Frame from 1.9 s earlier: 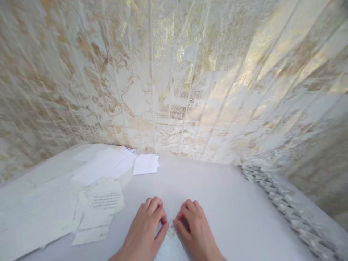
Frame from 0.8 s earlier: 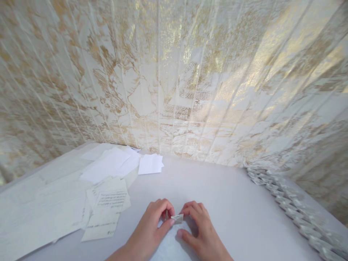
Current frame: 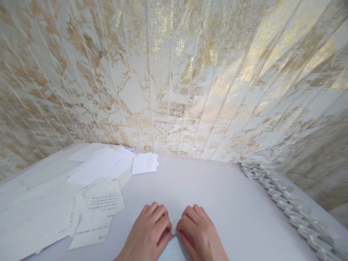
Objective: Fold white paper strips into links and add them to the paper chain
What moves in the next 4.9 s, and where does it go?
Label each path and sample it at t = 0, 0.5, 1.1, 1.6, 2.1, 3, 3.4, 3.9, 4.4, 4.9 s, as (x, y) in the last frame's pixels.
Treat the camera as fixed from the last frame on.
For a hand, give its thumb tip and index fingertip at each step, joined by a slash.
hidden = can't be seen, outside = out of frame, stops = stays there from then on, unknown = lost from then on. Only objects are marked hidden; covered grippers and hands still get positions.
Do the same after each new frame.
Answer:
small folded paper link: (174, 231) (174, 223) (175, 224) (172, 224) (172, 219) (173, 223) (170, 224) (173, 222) (175, 223) (174, 226)
left hand: (168, 232)/(169, 234) (168, 223)/(168, 228) (168, 220)/(171, 220) (168, 225)/(170, 227) (167, 223)/(170, 221) (167, 229)/(175, 221) (164, 233)/(173, 221) (165, 229)/(173, 221) (168, 224)/(173, 232) (166, 225)/(171, 237)
right hand: (183, 230)/(177, 231) (181, 221)/(180, 227) (187, 226)/(175, 222) (179, 228)/(173, 226) (179, 221)/(172, 223) (178, 228)/(174, 225) (177, 231)/(172, 226) (180, 233)/(173, 223) (184, 231)/(174, 220) (183, 226)/(173, 232)

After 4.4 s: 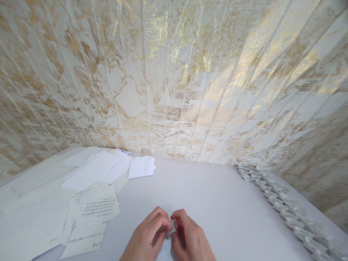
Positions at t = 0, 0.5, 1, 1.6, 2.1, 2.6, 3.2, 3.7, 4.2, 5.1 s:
left hand: (164, 229)/(169, 237) (162, 231)/(168, 243) (162, 231)/(166, 237) (161, 228)/(166, 231) (160, 229)/(169, 223) (169, 223)/(165, 228) (170, 224)/(169, 227) (170, 229)/(166, 233) (171, 228)/(161, 234) (168, 230)/(168, 227)
right hand: (180, 236)/(171, 225) (180, 231)/(169, 238) (180, 237)/(172, 233) (175, 226)/(174, 229) (178, 227)/(172, 222) (170, 227)/(172, 229) (174, 226)/(171, 229) (172, 231)/(171, 233) (172, 233)/(171, 222) (173, 225)/(174, 226)

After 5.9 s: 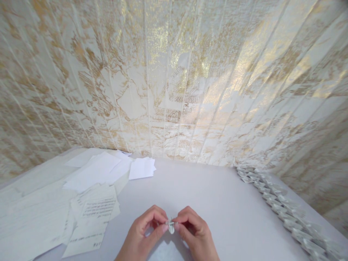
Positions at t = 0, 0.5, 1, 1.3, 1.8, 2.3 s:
small folded paper link: (171, 226) (172, 225) (172, 229) (172, 229) (170, 227) (165, 231)
left hand: (168, 223)/(165, 232) (165, 222)/(164, 228) (170, 227)/(167, 238) (169, 227)/(168, 238) (167, 228)/(171, 226) (161, 229)/(163, 231)
right hand: (174, 223)/(173, 228) (169, 233)/(171, 230) (168, 229)/(172, 236) (169, 229)/(172, 240) (173, 220)/(172, 229) (173, 237)/(169, 226)

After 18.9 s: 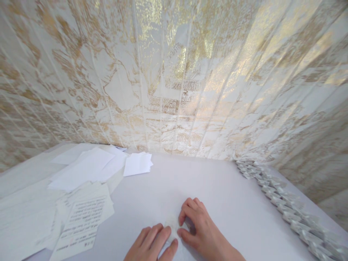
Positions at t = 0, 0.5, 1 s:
right hand: (184, 231)/(181, 228) (200, 233)/(184, 221) (187, 230)/(180, 232)

